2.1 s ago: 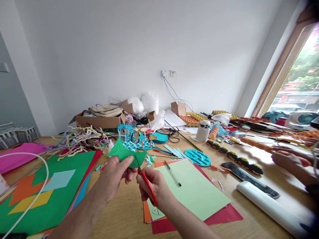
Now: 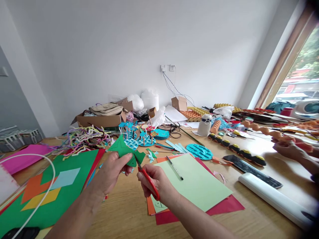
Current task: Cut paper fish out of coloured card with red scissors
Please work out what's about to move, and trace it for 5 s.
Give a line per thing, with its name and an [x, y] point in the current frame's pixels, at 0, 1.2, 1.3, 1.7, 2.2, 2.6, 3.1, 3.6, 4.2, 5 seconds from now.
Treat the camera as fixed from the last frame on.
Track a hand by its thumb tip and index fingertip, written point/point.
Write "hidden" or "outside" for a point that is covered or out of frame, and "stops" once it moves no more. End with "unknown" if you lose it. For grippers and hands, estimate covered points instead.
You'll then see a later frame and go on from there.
left hand: [135, 154]/[131, 164] [133, 156]/[127, 167] [132, 155]/[126, 166] [133, 155]/[127, 165] [133, 154]/[129, 166] [135, 155]/[131, 166] [135, 155]/[130, 166] [135, 154]/[132, 165] [136, 156]/[129, 169] [133, 155]/[125, 164]

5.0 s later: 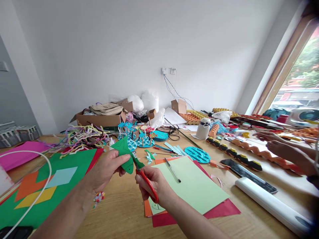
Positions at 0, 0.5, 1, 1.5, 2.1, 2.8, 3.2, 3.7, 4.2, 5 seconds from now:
left hand: [132, 155]/[124, 163] [135, 155]/[125, 163] [135, 154]/[127, 164] [137, 154]/[131, 163] [135, 154]/[131, 163] [135, 153]/[130, 162] [135, 154]/[131, 162] [135, 154]/[128, 161] [135, 153]/[127, 162] [135, 154]/[124, 161]
right hand: [131, 176]/[140, 182] [133, 175]/[139, 182] [136, 171]/[139, 181] [137, 171]/[139, 182] [135, 171]/[140, 181] [134, 172]/[139, 182] stops

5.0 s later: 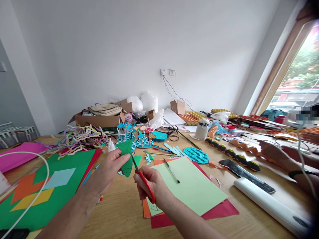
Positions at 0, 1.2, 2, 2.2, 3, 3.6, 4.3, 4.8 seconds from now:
green card fish: [126, 157] [126, 158] [127, 159] [127, 159] [127, 162] stops

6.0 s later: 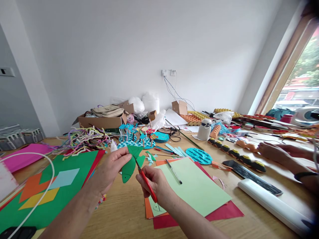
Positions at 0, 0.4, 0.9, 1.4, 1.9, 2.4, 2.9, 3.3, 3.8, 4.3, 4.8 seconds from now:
red scissors: [144, 177] [142, 177] [145, 179] [148, 181] [149, 181] stops
green card fish: [128, 166] [128, 166] [134, 167] [138, 166] [139, 166] [141, 165] [142, 166] stops
right hand: [134, 175]/[141, 181] [133, 177]/[141, 183] [135, 173]/[139, 182] [136, 172]/[138, 184] [136, 174]/[137, 184] [137, 172]/[138, 185] [138, 172]/[139, 185] [139, 173]/[139, 184] [139, 172]/[139, 184] [138, 171]/[141, 186] [136, 172]/[139, 183]

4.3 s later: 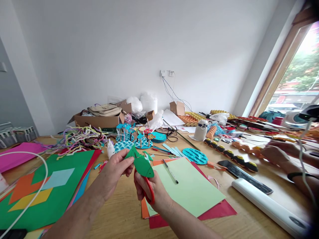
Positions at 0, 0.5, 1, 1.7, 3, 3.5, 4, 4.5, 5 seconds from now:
red scissors: [146, 183] [146, 183] [146, 184] [147, 187] [149, 190] [146, 185] [141, 179] [126, 177] [117, 180]
green card fish: [143, 165] [141, 167] [140, 168] [140, 170] [141, 173] [136, 175] [125, 161] [115, 153] [109, 150]
left hand: [136, 157]/[135, 162] [135, 156]/[134, 162] [135, 157]/[135, 162] [134, 155]/[134, 160] [137, 156]/[135, 163] [134, 157]/[131, 163] [120, 146]/[119, 147] [109, 139]/[107, 137] [101, 136]/[98, 138]
right hand: [135, 171]/[137, 186] [132, 172]/[135, 183] [132, 177]/[136, 183] [133, 177]/[134, 181] [136, 179]/[135, 181] [133, 176]/[133, 182] [131, 174]/[135, 187] [130, 183]/[128, 176] [122, 187]/[121, 178]

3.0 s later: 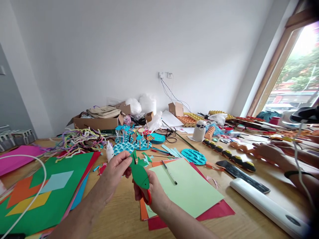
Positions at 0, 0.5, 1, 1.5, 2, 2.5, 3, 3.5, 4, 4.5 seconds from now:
red scissors: [148, 191] [145, 186] [140, 180] [125, 179] [116, 181] [141, 154] [140, 144] [134, 146] [142, 139] [145, 138]
green card fish: [139, 174] [135, 177] [123, 163] [114, 155] [108, 152] [111, 154] [114, 168] [114, 168] [120, 148] [117, 149]
left hand: [135, 157]/[133, 164] [132, 158]/[130, 164] [119, 147]/[117, 149] [108, 141]/[105, 139] [100, 138]/[97, 140] [105, 140]/[104, 143] [119, 149]/[118, 148] [120, 150]/[119, 145] [123, 148]/[121, 152] [119, 148]/[116, 154]
right hand: [135, 180]/[133, 182] [131, 177]/[132, 183] [130, 175]/[134, 188] [129, 185]/[127, 177] [121, 189]/[120, 180] [144, 156]/[143, 154] [132, 147]/[135, 148] [125, 152]/[131, 149] [132, 141]/[137, 141] [134, 139]/[141, 140]

